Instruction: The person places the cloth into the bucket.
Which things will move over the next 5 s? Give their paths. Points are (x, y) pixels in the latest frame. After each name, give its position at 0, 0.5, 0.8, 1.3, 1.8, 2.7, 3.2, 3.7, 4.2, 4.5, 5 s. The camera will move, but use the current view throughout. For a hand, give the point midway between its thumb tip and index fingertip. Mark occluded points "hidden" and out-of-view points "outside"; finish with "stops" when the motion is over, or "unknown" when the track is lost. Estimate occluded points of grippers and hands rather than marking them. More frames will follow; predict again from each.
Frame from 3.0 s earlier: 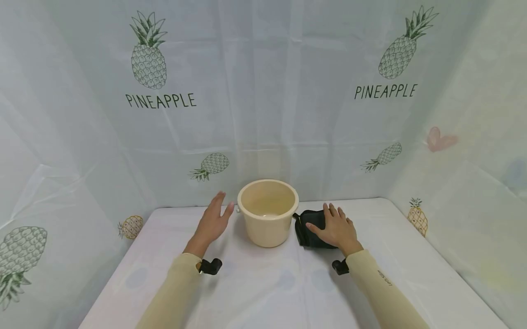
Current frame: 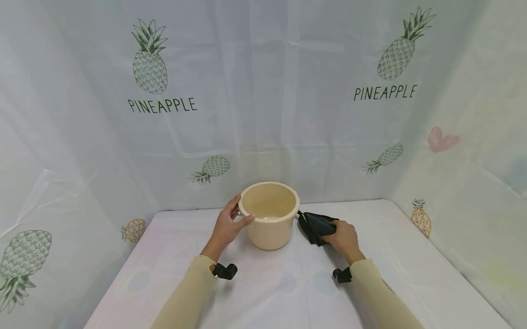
dark folded cloth: (318, 228) (321, 224) (321, 219) (322, 206) (325, 192) (327, 179) (325, 176) (307, 176) (278, 176) (270, 178) (268, 178)
right hand: (330, 234) (333, 231) (335, 226) (336, 214) (339, 197) (343, 185) (339, 182) (320, 182) (290, 181) (280, 181) (278, 182)

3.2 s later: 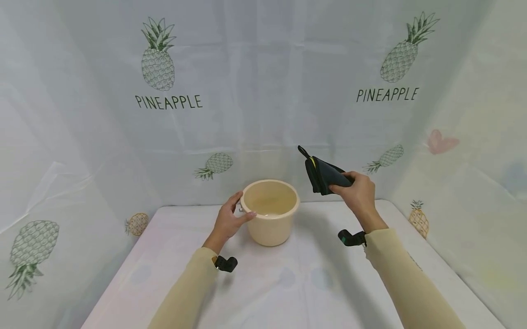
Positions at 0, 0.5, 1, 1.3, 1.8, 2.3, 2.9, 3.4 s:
dark folded cloth: (326, 175) (309, 175) (281, 174) (272, 176) (270, 176) (269, 211) stops
right hand: (340, 181) (321, 180) (292, 179) (283, 179) (280, 180) (281, 180) (282, 182) (290, 184)

